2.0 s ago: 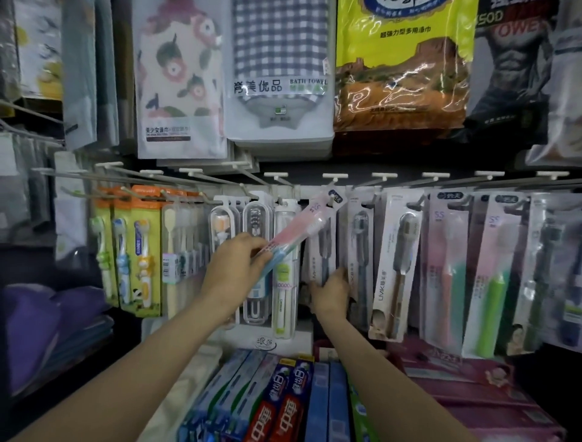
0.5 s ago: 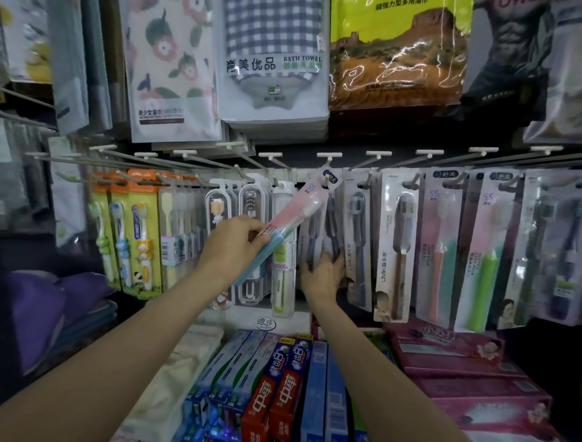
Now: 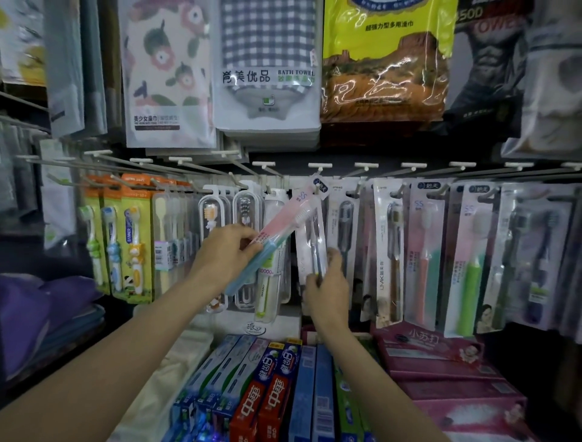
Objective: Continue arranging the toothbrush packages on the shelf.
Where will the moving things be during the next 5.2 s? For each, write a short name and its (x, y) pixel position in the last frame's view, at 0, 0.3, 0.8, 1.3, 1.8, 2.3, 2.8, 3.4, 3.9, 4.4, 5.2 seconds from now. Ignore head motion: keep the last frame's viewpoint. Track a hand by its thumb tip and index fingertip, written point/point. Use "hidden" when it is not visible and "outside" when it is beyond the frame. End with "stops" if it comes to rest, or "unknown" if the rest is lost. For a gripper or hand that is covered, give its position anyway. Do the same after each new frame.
pink pack with blue toothbrush: (276, 235) (282, 245) (271, 237) (272, 244) (274, 238) (278, 241) (279, 241) (281, 243) (282, 249) (283, 251) (304, 262)
white pack with gray toothbrush: (312, 244) (336, 241) (352, 262) (381, 257) (340, 239) (340, 239) (340, 239) (340, 239) (340, 239) (340, 239) hidden
white pack with gray toothbrush: hidden (317, 256) (317, 256) (317, 256) (313, 245) (311, 238) (313, 241) (305, 257) (351, 247) (353, 283) (352, 250)
left hand: (259, 239)/(261, 237) (270, 252)/(272, 248) (257, 241)/(258, 240) (261, 246)/(261, 241) (259, 243)/(259, 235) (264, 247)/(265, 244) (265, 248)/(267, 245) (269, 250)/(271, 245) (273, 255)/(274, 253) (271, 255)/(273, 254) (301, 270)/(297, 263)
right hand: (313, 272)/(325, 247) (351, 265)/(350, 225) (364, 294)/(365, 260) (382, 277)/(388, 249) (314, 287)/(305, 258) (307, 280)/(318, 245) (301, 264)/(318, 256) (306, 262)/(324, 244) (384, 241)/(360, 223) (397, 287)/(380, 277) (420, 315)/(407, 309)

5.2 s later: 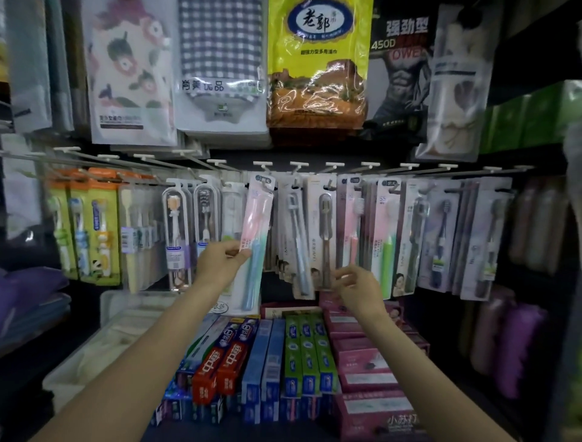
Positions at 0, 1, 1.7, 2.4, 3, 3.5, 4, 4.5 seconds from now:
pink pack with blue toothbrush: (254, 242) (270, 242) (315, 231) stops
pink pack with green toothbrush: (386, 239) (399, 231) (430, 230) (466, 268) (456, 274) (441, 267) (454, 249) (464, 235)
white pack with dark green toothbrush: (413, 237) (413, 237) (413, 237) (413, 237) (419, 239) (414, 243) (396, 234) (404, 232)
left hand: (249, 248)/(247, 243) (250, 252)/(241, 240) (369, 252)/(360, 239) (398, 248)/(393, 235) (410, 245)/(404, 242) (399, 242)/(393, 239) (376, 226)/(376, 229) (384, 230)/(383, 235)
right hand: (345, 281)/(336, 278) (395, 279)/(417, 259) (419, 280)/(440, 250) (446, 308)/(463, 285) (445, 313)/(455, 290) (430, 311)/(442, 286) (449, 298)/(468, 273) (454, 280)/(478, 261)

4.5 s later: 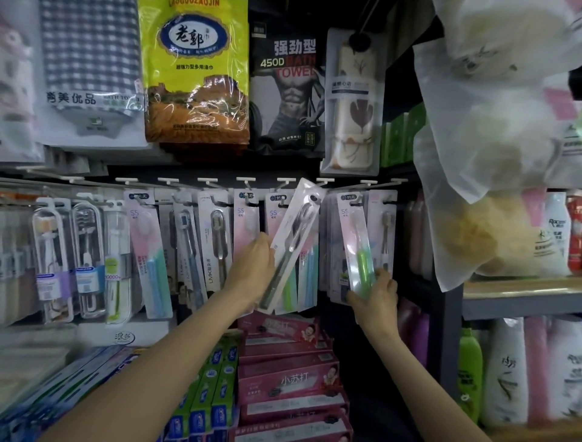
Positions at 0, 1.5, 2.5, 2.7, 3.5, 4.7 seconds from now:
pink pack with green toothbrush: (356, 248) (345, 250) stops
white pack with dark green toothbrush: (291, 248) (207, 275) (209, 278) (201, 273) (204, 266) (229, 272)
pink pack with green toothbrush: hidden (289, 258) (271, 242) (265, 239) (271, 235) (274, 252)
pink pack with blue toothbrush: (309, 260) (309, 260) (309, 260) (309, 260) (309, 260) (297, 243)
left hand: (273, 246)/(273, 251) (192, 272)/(191, 273) (190, 282)/(190, 282) (181, 277)/(181, 277) (186, 268)/(187, 271) (212, 275)/(212, 276)
right hand: (350, 294)/(374, 273) (272, 279)/(290, 254) (249, 279)/(269, 260) (243, 282)/(267, 263) (253, 255)/(279, 247) (293, 253)/(321, 239)

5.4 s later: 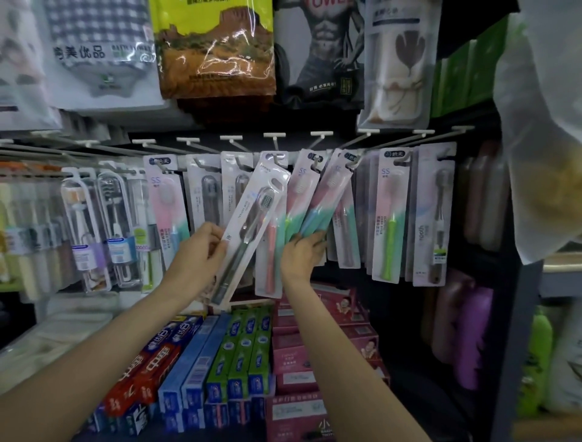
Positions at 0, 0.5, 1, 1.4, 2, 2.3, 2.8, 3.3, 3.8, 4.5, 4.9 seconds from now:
white pack with gray toothbrush: (207, 199) (207, 199) (207, 199) (207, 199) (207, 199) (207, 199) (207, 199) (207, 199) (207, 199) (179, 203) (172, 201)
white pack with dark green toothbrush: (246, 237) (254, 240) (268, 245) (301, 267) (350, 286) (350, 297) (360, 306) (316, 277) (294, 282) (322, 269) (325, 253)
pink pack with pink toothbrush: (271, 246) (271, 246) (271, 246) (271, 246) (271, 246) (271, 246) (266, 210) (254, 200) (278, 204) (284, 200) (285, 201)
white pack with brown toothbrush: (236, 187) (236, 187) (236, 187) (236, 187) (236, 187) (236, 187) (236, 187) (236, 187) (202, 206) (193, 209) (183, 206)
left hand: (227, 238)/(228, 239) (236, 240)/(236, 239) (258, 252)/(258, 249) (291, 268)/(289, 267) (245, 229)/(220, 215) (277, 230)/(257, 215) (270, 235)/(263, 234) (249, 232)/(242, 224) (252, 241)/(255, 223) (233, 245)/(244, 225) (225, 243)/(240, 224)
right hand: (302, 235)/(325, 232) (310, 251)/(335, 241) (311, 221)/(307, 218) (311, 238)/(309, 236) (335, 258)/(333, 257) (341, 268)/(342, 273) (348, 276)/(346, 278) (310, 262)/(321, 263) (282, 246)/(305, 257) (297, 228)/(312, 226) (305, 232)/(324, 226)

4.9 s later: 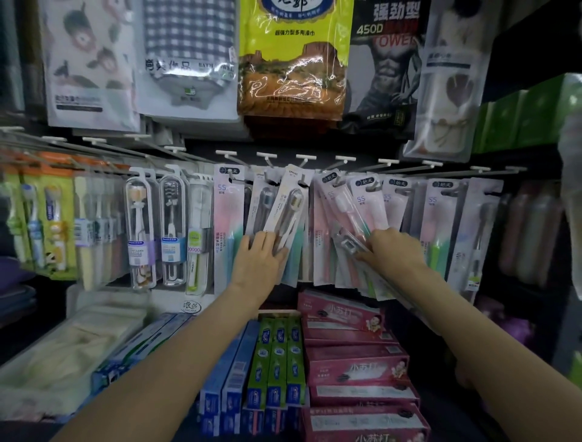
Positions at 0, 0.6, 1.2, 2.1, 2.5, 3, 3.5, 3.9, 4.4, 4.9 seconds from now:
white pack with gray toothbrush: (262, 211) (269, 198) stops
white pack with dark green toothbrush: (377, 272) (382, 260) (383, 249) (366, 243) (363, 240) stops
pink pack with green toothbrush: (371, 211) (357, 255) (357, 255) (357, 255) hidden hidden hidden hidden hidden hidden
pink pack with pink toothbrush: (344, 219) (329, 235) stops
white pack with brown toothbrush: (286, 219) (303, 221) (328, 232) (297, 233) (284, 232) (272, 221) (271, 218) (274, 220) (282, 228) (260, 222)
white pack with brown toothbrush: hidden hidden hidden (298, 244) (298, 244) (294, 235) (275, 235) (274, 239) (284, 246) (267, 235)
left hand: (277, 253)/(290, 236) (260, 276)/(278, 255) (295, 256)/(274, 235) (258, 249)/(259, 239) (250, 244)/(252, 232) (254, 249)/(259, 235) (239, 237)/(242, 226) (239, 239)/(243, 231) (252, 252)/(256, 251) (236, 239)/(240, 232)
right hand: (354, 249)/(371, 245) (369, 226)/(373, 237) (376, 218)/(371, 229) (362, 276)/(370, 258) (367, 266)/(382, 250) (282, 258)/(305, 246) (252, 275)/(264, 255) (255, 271)/(258, 261) (266, 283)/(267, 263) (293, 259)/(301, 241)

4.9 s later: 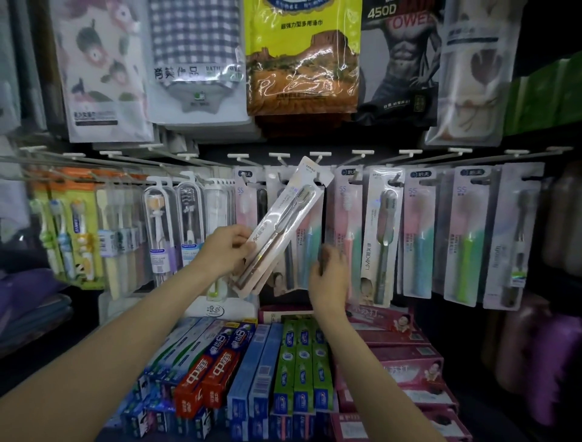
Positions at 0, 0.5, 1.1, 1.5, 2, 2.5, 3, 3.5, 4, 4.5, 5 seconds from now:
white pack with brown toothbrush: (276, 228) (276, 227) (294, 235) (304, 240) (309, 241) (300, 239) (284, 228) (284, 226) (288, 231) (329, 238) (344, 228)
white pack with brown toothbrush: (285, 237) (286, 233) (304, 241) (317, 245) (324, 246) (315, 245) (292, 232) (289, 229) (294, 235) (335, 238) (347, 225)
pink pack with blue toothbrush: (311, 237) (314, 238) (381, 270) (446, 249) (446, 243) (432, 238) (421, 231) stops
left hand: (254, 243)/(258, 236) (252, 243)/(256, 234) (275, 256)/(274, 250) (293, 264)/(286, 260) (297, 268)/(299, 267) (286, 263)/(285, 260) (255, 244)/(254, 243) (254, 239)/(256, 231) (263, 247)/(263, 244) (264, 258)/(266, 250) (244, 252)/(239, 235)
right hand: (314, 260)/(320, 241) (313, 258)/(327, 237) (396, 291)/(405, 270) (447, 264)/(458, 250) (441, 259)/(447, 243) (424, 275)/(436, 240) (323, 287)/(316, 255) (307, 269)/(323, 251) (310, 283)/(308, 254) (328, 259)/(330, 252) (362, 245)/(358, 219)

